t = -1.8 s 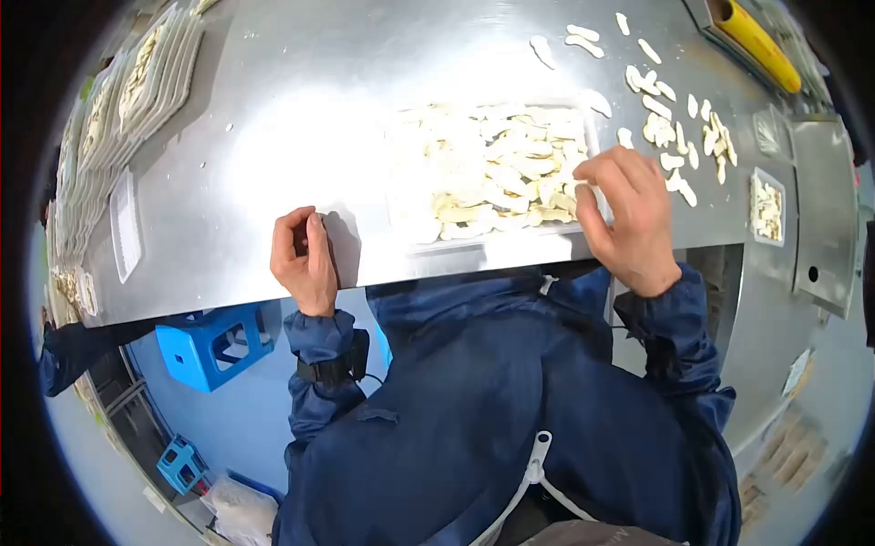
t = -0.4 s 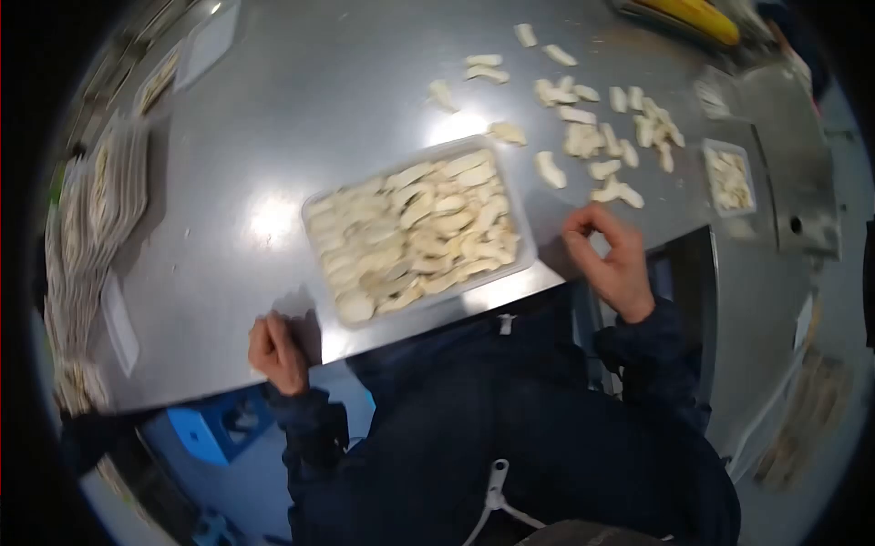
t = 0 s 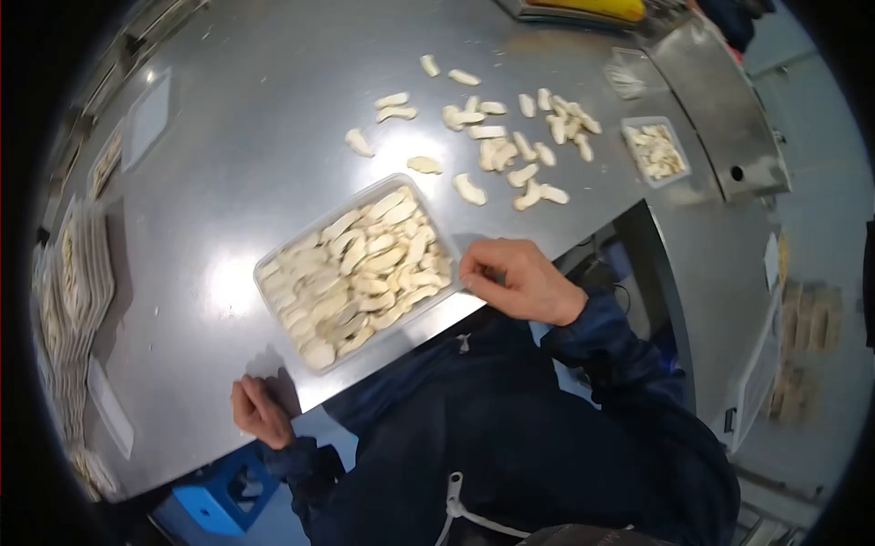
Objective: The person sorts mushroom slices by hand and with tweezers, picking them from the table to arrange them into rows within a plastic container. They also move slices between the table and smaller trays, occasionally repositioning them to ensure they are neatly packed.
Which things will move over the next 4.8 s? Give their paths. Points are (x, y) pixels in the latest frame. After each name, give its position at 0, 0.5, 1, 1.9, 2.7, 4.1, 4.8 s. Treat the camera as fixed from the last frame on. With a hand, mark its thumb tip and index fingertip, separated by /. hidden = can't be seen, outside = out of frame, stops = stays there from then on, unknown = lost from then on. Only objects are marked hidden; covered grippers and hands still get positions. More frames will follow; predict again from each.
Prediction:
metal tweezers: hidden hidden hidden (679, 107) (379, 296) (354, 303) (357, 295)
broad beige mushroom slice: hidden hidden hidden hidden (322, 335) (331, 328) (341, 323)
right hand: (474, 277)/(475, 274) (689, 86)/(676, 75) (651, 152)/(647, 142) (670, 110)/(671, 107) (376, 312)/(365, 289) (350, 314)/(342, 298) (354, 310)/(344, 294)

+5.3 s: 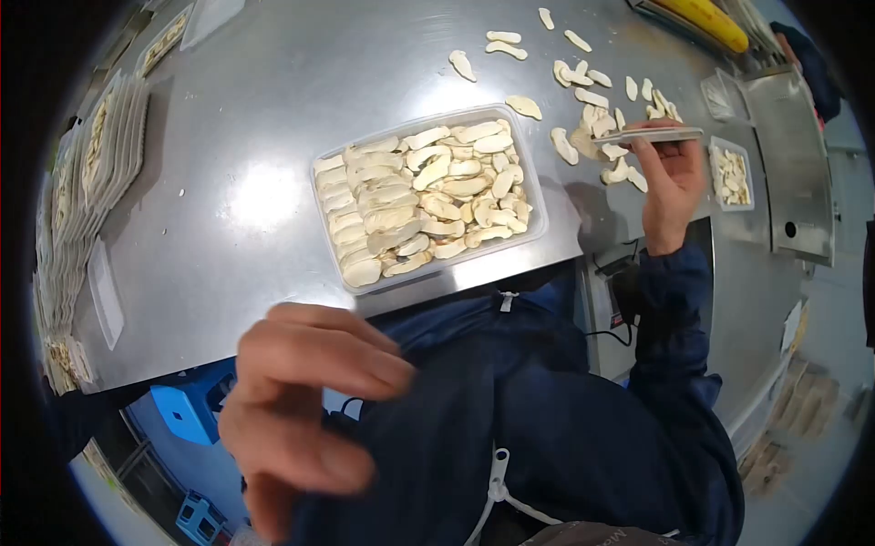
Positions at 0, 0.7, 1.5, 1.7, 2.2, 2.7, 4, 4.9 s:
metal tweezers: (648, 135) (710, 145) (711, 144) (717, 148) (717, 146) (719, 155) (507, 49) (818, 212)
broad beige mushroom slice: (585, 142) (566, 144) stops
thin curved mushroom slice: (507, 49) (507, 49) (507, 49) (507, 49) (507, 49) (507, 49) (510, 50) (526, 68)
left hand: (282, 529)/(369, 450) (644, 521)/(651, 513) outside (660, 540)/(649, 530) outside/(638, 536) (318, 348)/(339, 345) (241, 343)/(236, 333) outside
right hand: (641, 140)/(656, 120) (707, 144)/(719, 126) (709, 149)/(731, 127) (713, 146)/(730, 125) (712, 146)/(728, 127) (709, 157)/(717, 137) (523, 60)/(503, 34) (819, 220)/(787, 197)

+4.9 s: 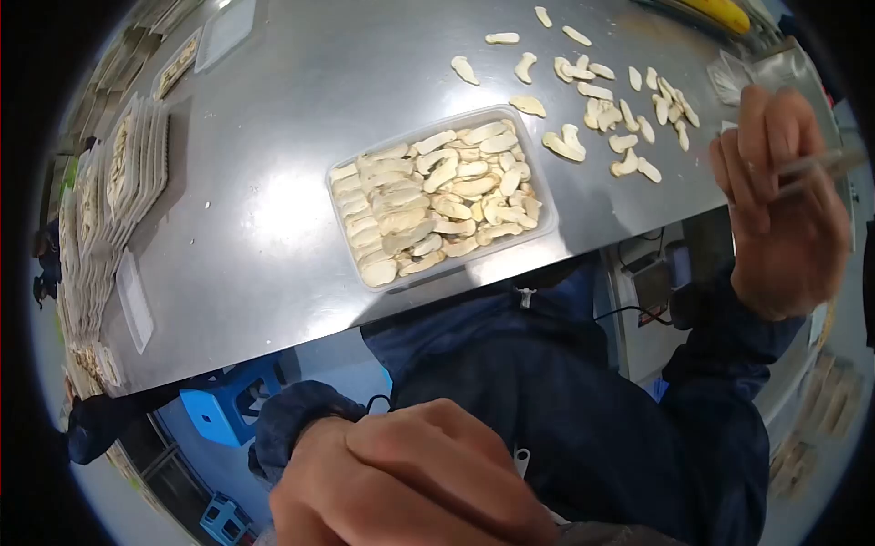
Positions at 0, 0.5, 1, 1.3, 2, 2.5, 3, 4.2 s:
metal tweezers: (813, 171) (708, 521) (797, 370) (811, 318) (819, 252) (797, 229) (783, 223) hidden
left hand: outside outside outside outside outside outside (281, 270)/(275, 257) (298, 278)/(293, 263)
right hand: (814, 179)/(779, 161) outside (536, 511)/(575, 476) (490, 511)/(561, 451) (833, 231)/(808, 233) (814, 210)/(794, 216) (776, 212)/(776, 207) (759, 158)/(755, 153)

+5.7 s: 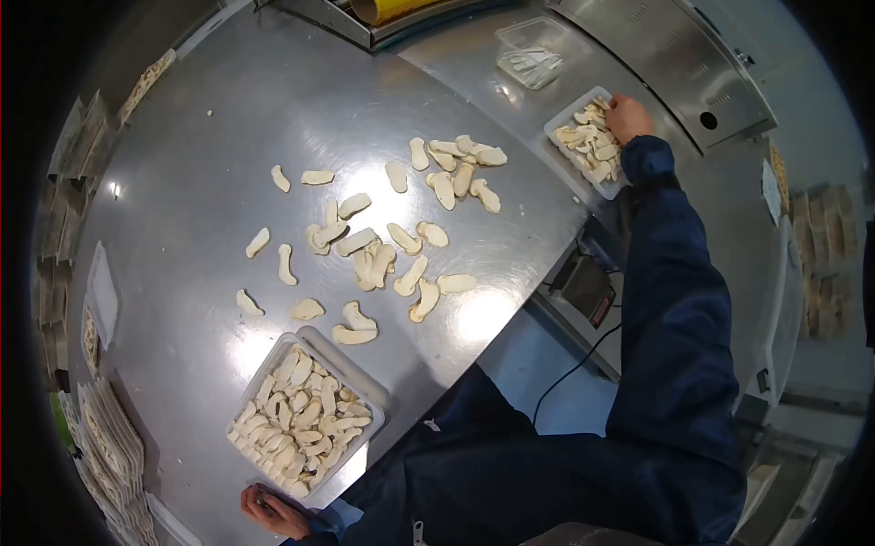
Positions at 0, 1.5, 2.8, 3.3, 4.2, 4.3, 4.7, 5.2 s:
wide cream mushroom slice: hidden (388, 354) (313, 459) stops
right hand: (608, 110)/(611, 103) (392, 377)/(374, 367) (307, 460)/(301, 461) (329, 456)/(310, 452) (376, 283)/(408, 268) (367, 285)/(402, 265) (403, 282)/(402, 262) (365, 342)/(359, 333)

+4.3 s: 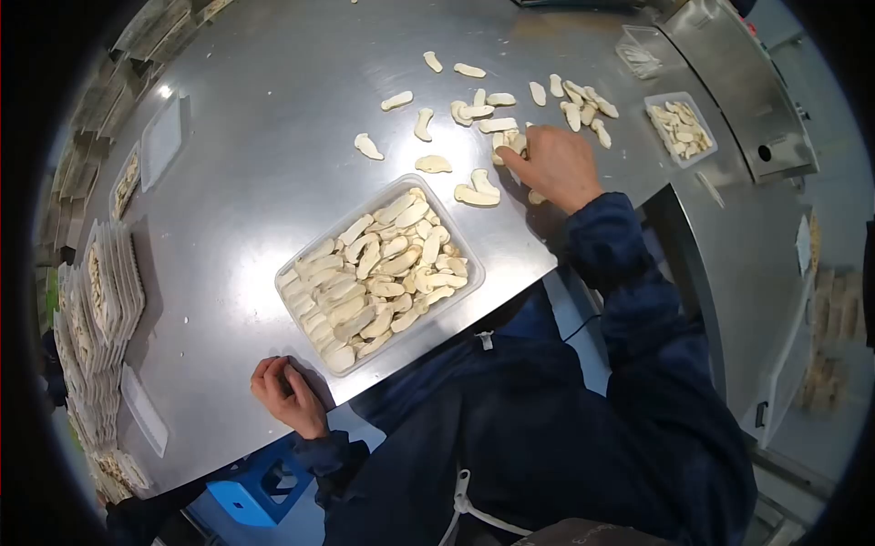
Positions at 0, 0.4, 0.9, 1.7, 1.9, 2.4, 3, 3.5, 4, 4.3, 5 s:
curved cream mushroom slice: (474, 197) (474, 197) (473, 195) (457, 200) (364, 329) (354, 339) stops
small knobbed mushroom slice: (543, 189) (543, 189) (543, 189) (543, 189) (543, 189) (543, 189) (543, 189) (543, 189) (544, 191) (535, 188) (524, 185)
right hand: (507, 156)/(535, 155) (540, 161)/(543, 147) (490, 203)/(489, 191) (474, 218)/(470, 202) (387, 333)/(374, 328) (375, 340)/(363, 338) (405, 298)/(385, 284) (598, 167)/(600, 169) (569, 197)/(558, 181) (550, 193)/(543, 182) (533, 123)/(530, 108)

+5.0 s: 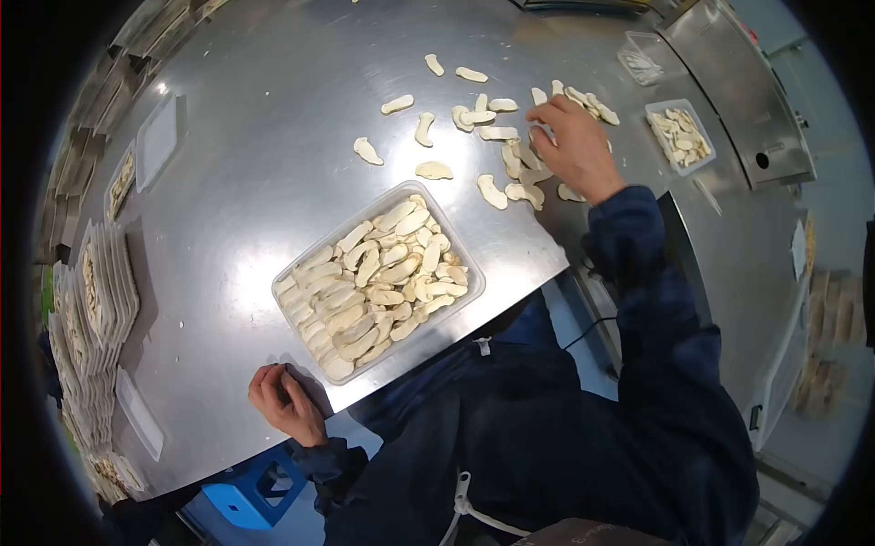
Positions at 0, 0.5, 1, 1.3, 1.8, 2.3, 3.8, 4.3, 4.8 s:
long straight mushroom slice: (498, 132) (500, 127) (501, 134) (394, 321) (360, 358) stops
short white mushroom slice: (570, 192) (570, 192) (570, 192) (570, 192) (570, 192) (570, 192) (564, 187) (336, 251) (330, 247)
right hand: (536, 130)/(533, 116) (511, 136)/(507, 124) (506, 145)/(502, 129) (410, 328)/(393, 318) (378, 360)/(366, 358) (419, 291)/(405, 276) (572, 201)/(575, 187) (356, 251)/(347, 236) (347, 247)/(338, 235)

